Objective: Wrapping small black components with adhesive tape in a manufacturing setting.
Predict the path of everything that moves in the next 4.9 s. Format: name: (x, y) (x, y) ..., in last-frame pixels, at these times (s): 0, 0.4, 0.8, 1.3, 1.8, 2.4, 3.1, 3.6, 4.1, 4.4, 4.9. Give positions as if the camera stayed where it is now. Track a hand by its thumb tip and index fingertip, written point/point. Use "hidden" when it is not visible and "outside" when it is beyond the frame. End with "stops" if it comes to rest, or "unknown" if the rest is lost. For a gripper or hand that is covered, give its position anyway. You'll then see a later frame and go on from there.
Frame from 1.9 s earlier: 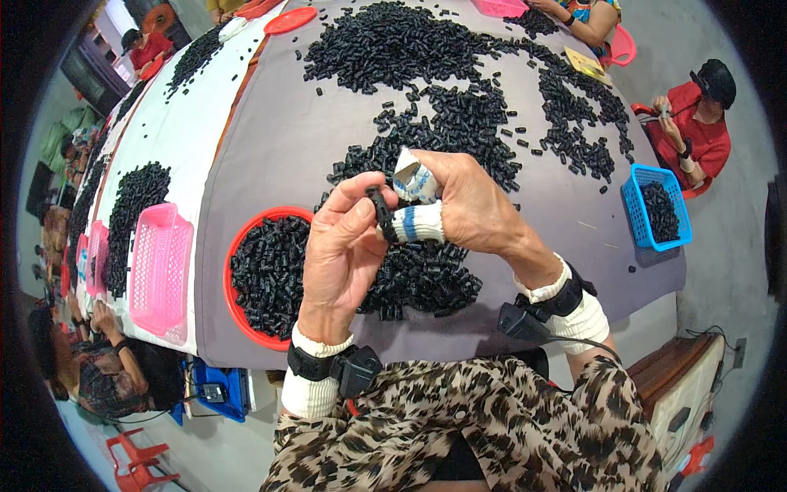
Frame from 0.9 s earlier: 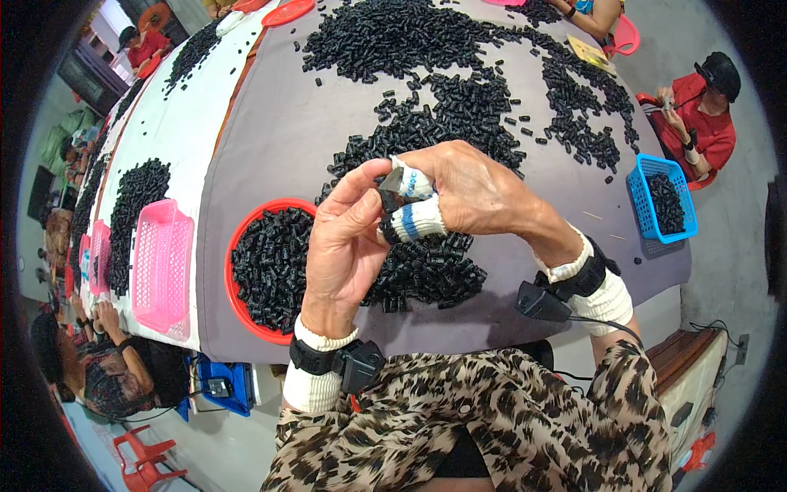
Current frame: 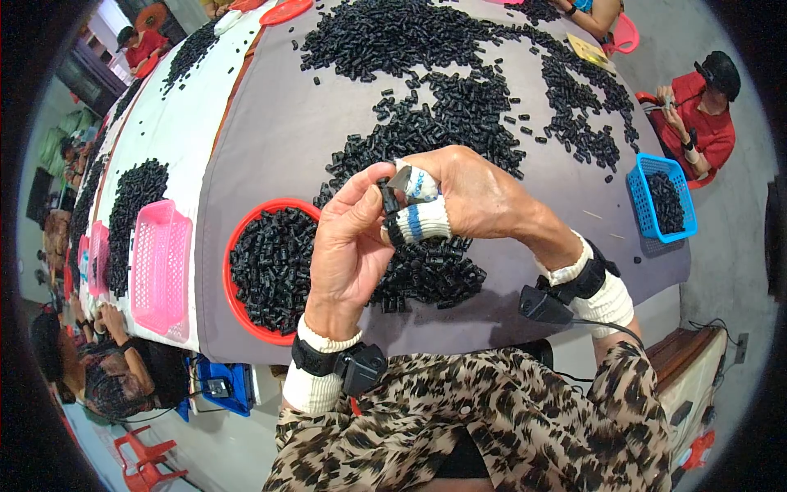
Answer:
small blade with tape-wrapped handle: (416, 183) (414, 188) (415, 193) (418, 189) (418, 194) (418, 202) (425, 185) (420, 193) (419, 199) (423, 186) (425, 185)
small black cylindrical component: (389, 198) (392, 205) (396, 209) (395, 206) (400, 213) (399, 219) (397, 200) (400, 210) (402, 216) (391, 204) (395, 201)
left hand: (365, 190)/(384, 165) (370, 192)/(389, 167) (375, 195)/(390, 172) (376, 194)/(390, 171) (379, 198)/(392, 177) (380, 199)/(392, 181) (377, 190)/(392, 173) (378, 191)/(396, 174) (384, 193)/(398, 177) (364, 189)/(385, 173) (376, 194)/(391, 171)
right hand: (394, 227)/(407, 207) (399, 233)/(410, 207) (400, 232)/(412, 209) (397, 233)/(411, 207) (404, 240)/(415, 212) (402, 246)/(414, 220) (401, 231)/(414, 204) (404, 237)/(409, 211) (405, 240)/(416, 215) (401, 233)/(413, 206) (400, 230)/(411, 203)

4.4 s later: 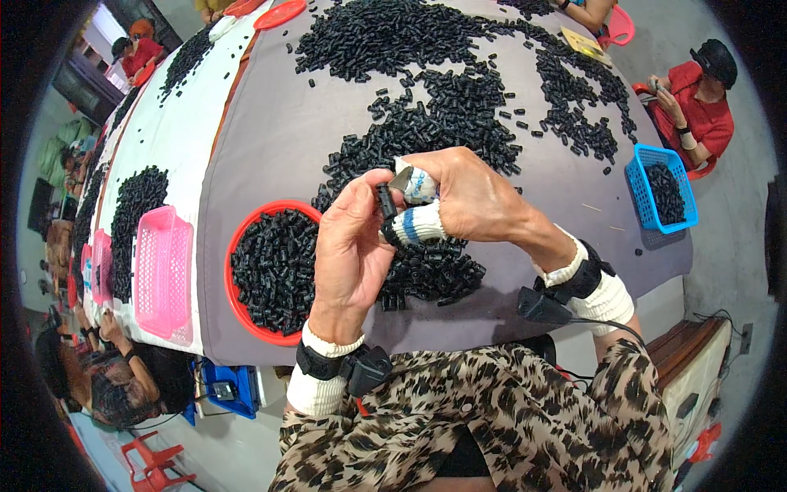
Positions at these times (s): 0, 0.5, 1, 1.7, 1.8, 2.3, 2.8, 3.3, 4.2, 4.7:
small blade with tape-wrapped handle: (416, 183) (418, 182) (412, 192) (414, 188) (411, 189) (411, 191) (409, 179) (449, 172) (413, 158) (404, 153)
small black cylindrical component: (385, 202) (388, 199) (394, 210) (392, 204) (389, 206) (394, 209) (275, 229) hidden hidden hidden
small black cylindrical component: hidden hidden hidden hidden hidden hidden hidden hidden (370, 190) (351, 181)
left hand: (357, 188)/(377, 171) (370, 193)/(384, 169) (373, 198)/(385, 176) (375, 194)/(386, 170) (372, 197)/(383, 172) (369, 199)/(382, 175) (262, 225)/(260, 210) (405, 249)/(412, 236) (363, 194)/(363, 169) (329, 183)/(344, 145)
right hand: (395, 230)/(407, 203) (394, 228)/(405, 201) (399, 236)/(407, 208) (397, 228)/(408, 207) (395, 229)/(406, 207) (399, 235)/(411, 212) (388, 221)/(413, 207) (435, 192)/(447, 193) (386, 195)/(396, 180) (374, 199)/(385, 173)

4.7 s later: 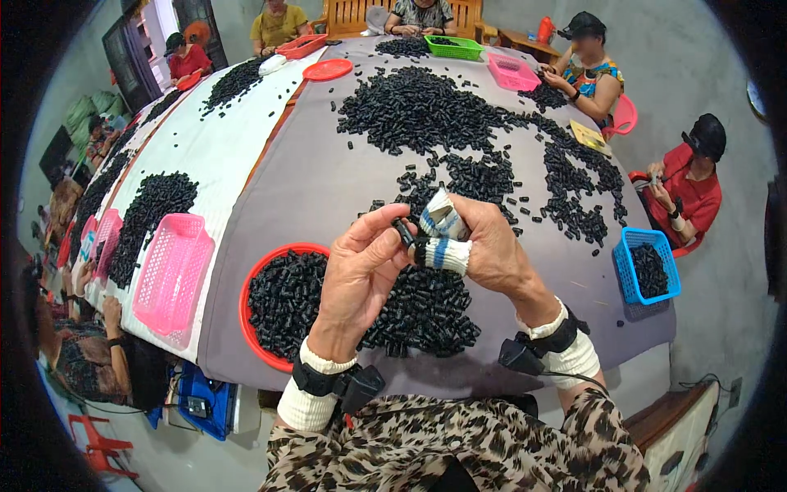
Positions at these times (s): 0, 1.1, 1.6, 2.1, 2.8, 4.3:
small blade with tape-wrapped handle: (443, 220) (447, 231) (448, 224) (446, 226) (435, 239) (443, 238)
small black cylindrical component: (403, 232) (419, 243) (416, 238) (414, 238) (418, 251) (423, 250)
left hand: (389, 230)/(401, 206) (407, 245)/(418, 223) (407, 234)/(418, 215) (397, 231)/(419, 215) (405, 234)/(420, 223) (409, 237)/(426, 226)
right hand: (417, 249)/(426, 232) (427, 261)/(439, 242) (424, 259)/(436, 231) (426, 256)/(435, 241) (419, 271)/(424, 252) (422, 276)/(433, 259)

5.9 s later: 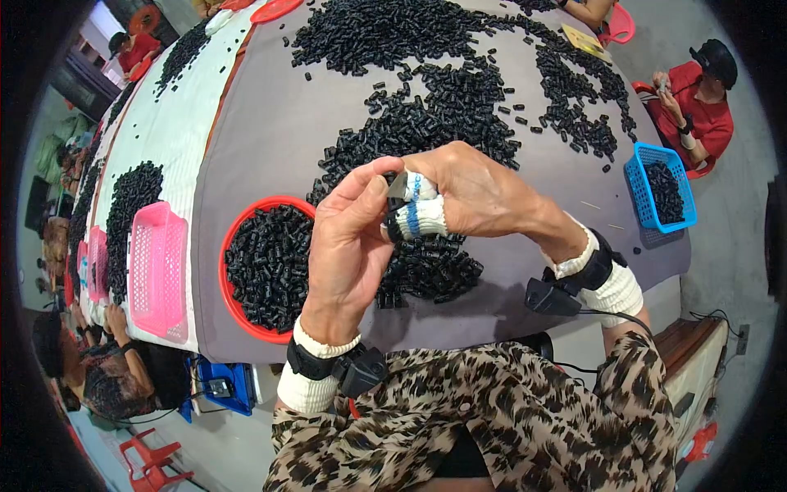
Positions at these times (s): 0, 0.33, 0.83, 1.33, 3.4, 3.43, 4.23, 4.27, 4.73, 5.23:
small black cylindrical component: (395, 203) (394, 195) (396, 203) (399, 205) (391, 194) (391, 194) (394, 202) (394, 202) (395, 199) (300, 216)
left hand: (372, 180)/(394, 159) (371, 176)/(392, 157) (376, 180)/(392, 165) (381, 183)/(395, 168) (371, 178)/(392, 161) (370, 177)/(391, 161) (366, 182)/(392, 162) (366, 184)/(392, 163) (367, 180)/(395, 163) (280, 204)/(290, 190)

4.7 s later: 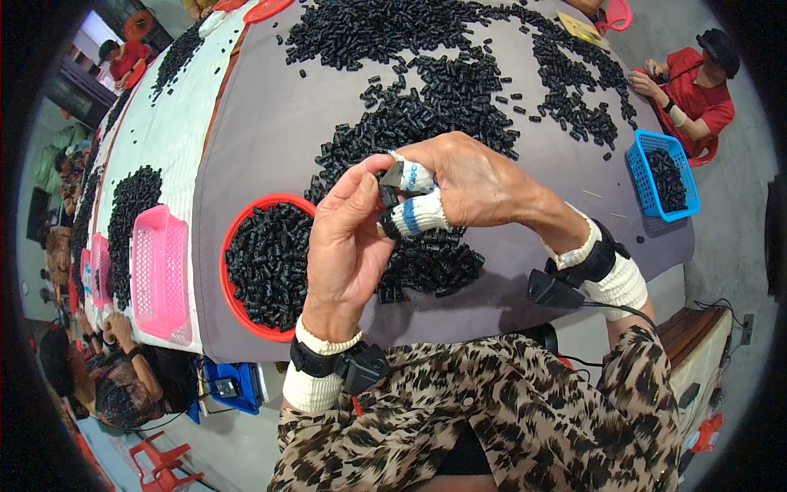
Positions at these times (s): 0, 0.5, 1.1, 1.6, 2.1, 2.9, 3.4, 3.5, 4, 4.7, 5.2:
small blade with tape-wrapped handle: (409, 176) (396, 177) (438, 158) (452, 171) (410, 148) (395, 130) (418, 154) (415, 158) (433, 155) (453, 161) (450, 160)
small black cylindrical component: (387, 194) (294, 215) hidden hidden hidden hidden hidden hidden hidden hidden hidden
small black cylindrical component: hidden hidden hidden hidden (374, 178) (361, 176) (364, 175) (364, 175) (382, 168) (403, 168) (402, 169)
left hand: (357, 176)/(385, 158) (273, 204)/(284, 190) (436, 248)/(434, 224) (401, 218)/(400, 207) (382, 188)/(374, 166) (340, 183)/(345, 160) (350, 182)/(358, 148) (347, 177)/(353, 148) (352, 164)/(366, 151) (388, 168)/(384, 153) (380, 166)/(381, 149)
right hand: (396, 217)/(415, 195) (380, 218)/(391, 195) (432, 179)/(444, 175) (446, 193)/(449, 190) (395, 175)/(398, 165) (374, 166)/(374, 150) (386, 196)/(375, 144) (386, 201)/(372, 151) (393, 197)/(385, 142) (417, 184)/(411, 159) (408, 190)/(408, 156)

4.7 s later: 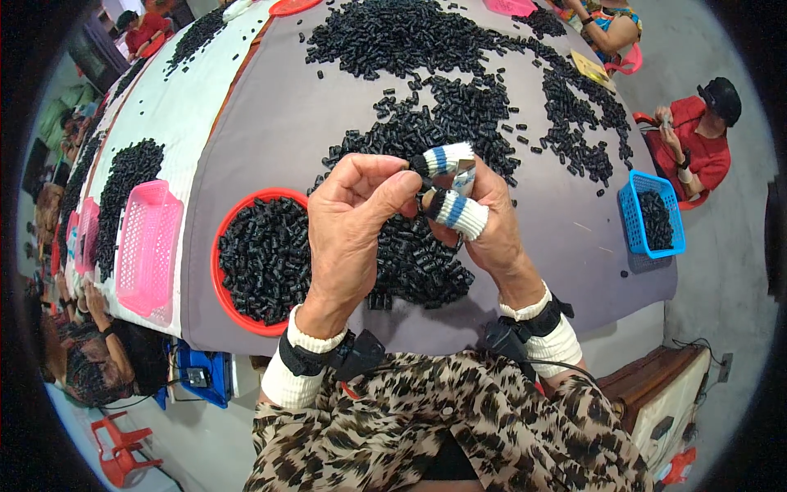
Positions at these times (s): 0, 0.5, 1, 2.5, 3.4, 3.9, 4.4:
small blade with tape-wrapped handle: (464, 180) (461, 178) (459, 175) (419, 167) (398, 169) (397, 172) (398, 176)
small black cylindrical component: (418, 180) (417, 181) (410, 175) (377, 178) (375, 187) (377, 189) (382, 192)
left hand: (406, 177)/(403, 163) (399, 175)/(400, 160) (391, 168)/(401, 157) (353, 170)/(380, 149) (351, 179)/(369, 149) stops
right hand: (429, 197)/(425, 172) (421, 200)/(423, 169) (419, 194)/(427, 179) (394, 209)/(414, 178) (386, 213)/(405, 188) (385, 212)/(403, 191) (384, 210)/(396, 190)

